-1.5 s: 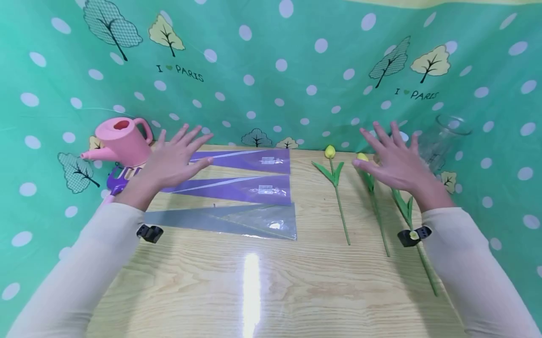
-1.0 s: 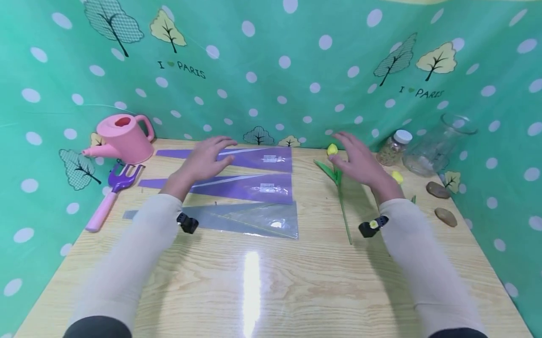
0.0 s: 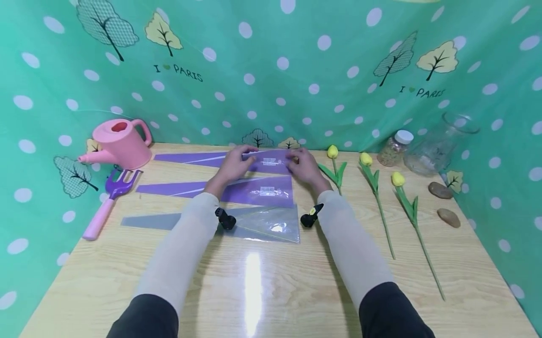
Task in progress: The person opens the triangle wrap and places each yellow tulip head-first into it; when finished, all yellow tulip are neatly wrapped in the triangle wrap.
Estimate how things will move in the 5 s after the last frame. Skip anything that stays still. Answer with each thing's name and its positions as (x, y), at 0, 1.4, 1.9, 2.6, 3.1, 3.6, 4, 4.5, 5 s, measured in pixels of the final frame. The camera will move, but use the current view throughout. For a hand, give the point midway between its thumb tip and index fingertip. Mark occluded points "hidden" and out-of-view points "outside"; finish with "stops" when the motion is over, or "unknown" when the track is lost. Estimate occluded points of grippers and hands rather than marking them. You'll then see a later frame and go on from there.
yellow tulip: (340, 190) (340, 190) (340, 190) (340, 190) (340, 190) (342, 191) (355, 164) (364, 138) (349, 143)
right hand: (283, 158) (282, 151) (292, 153) (350, 192) (344, 197) (346, 198) (347, 177) (346, 149) (334, 147)

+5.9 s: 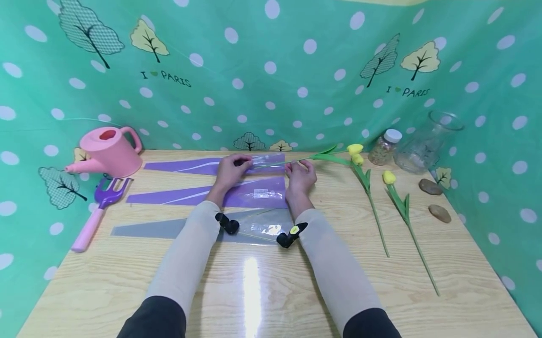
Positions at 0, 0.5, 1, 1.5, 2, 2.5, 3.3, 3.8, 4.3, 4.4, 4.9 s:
yellow tulip: (308, 160) (298, 161) (297, 167) (298, 169) (298, 168) (298, 164) (286, 163) (271, 164) (268, 167) stops
right hand: (294, 160) (287, 160) (290, 158) (325, 154) (326, 162) (323, 156) (309, 158) (292, 160) (291, 157) (294, 155) (314, 157)

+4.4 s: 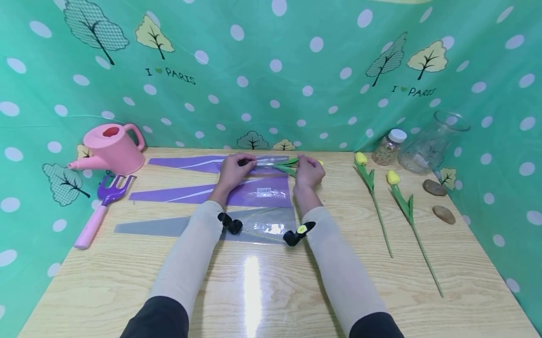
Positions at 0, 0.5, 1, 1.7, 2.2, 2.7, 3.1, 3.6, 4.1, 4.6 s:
yellow tulip: (271, 166) (270, 166) (269, 165) (255, 165) (248, 165) (245, 164) stops
left hand: (253, 160) (253, 161) (254, 160) (258, 159) (258, 159) (257, 159) (256, 158) (257, 159) (255, 161) (259, 189)
right hand: (298, 154) (318, 156) (315, 161) (296, 160) (288, 162) (287, 162) (293, 177) (285, 193) stops

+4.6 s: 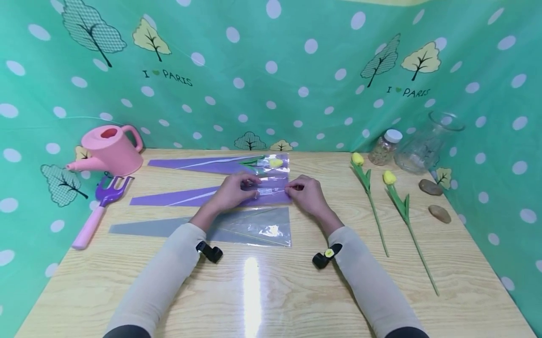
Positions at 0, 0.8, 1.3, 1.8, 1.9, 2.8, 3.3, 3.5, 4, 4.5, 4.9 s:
yellow tulip: (369, 196) (369, 196) (369, 196) (369, 196) (369, 196) (370, 191) (372, 170) (370, 164) (346, 169) (317, 180) (313, 181)
right hand: (282, 190) (281, 176) (339, 178) (378, 196) (378, 198) (373, 196) (365, 178) (361, 169) (335, 170) (306, 181) (301, 182)

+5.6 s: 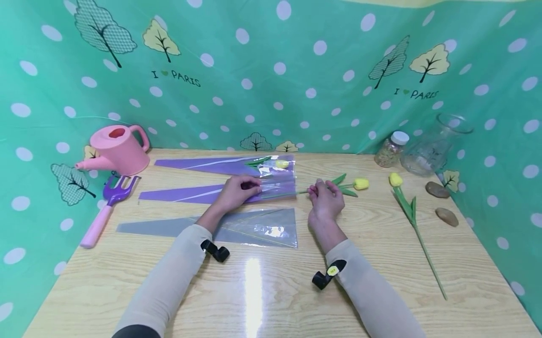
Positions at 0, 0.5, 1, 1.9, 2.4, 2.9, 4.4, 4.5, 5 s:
yellow tulip: (313, 191) (314, 190) (311, 190) (299, 187) (288, 187) (278, 190) (278, 191) (276, 190) (261, 192)
right hand: (320, 180) (342, 181) (336, 179) (325, 180) (313, 178) (303, 183) (324, 184) (324, 182) (308, 187)

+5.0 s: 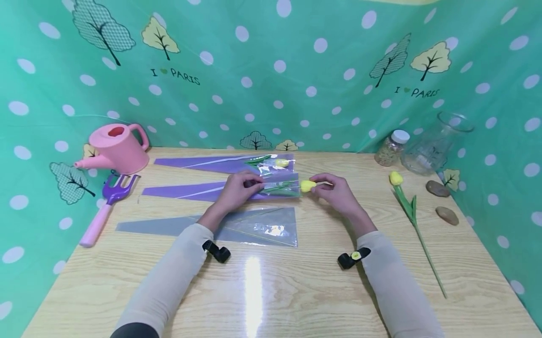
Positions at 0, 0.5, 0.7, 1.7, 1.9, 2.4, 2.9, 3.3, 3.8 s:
yellow tulip: (261, 191) (252, 191) (250, 191) (242, 189) stops
yellow tulip: (415, 225) (415, 225) (415, 225) (415, 225) (415, 225) (415, 225) (413, 226) (395, 219) (386, 216)
left hand: (261, 184) (264, 186) (265, 187) (261, 185) (261, 185) (259, 189) (261, 216) (264, 226) (263, 228)
right hand: (308, 186) (299, 191) (296, 193) (377, 195) (403, 206) (416, 229) (413, 230) (395, 221) (384, 216)

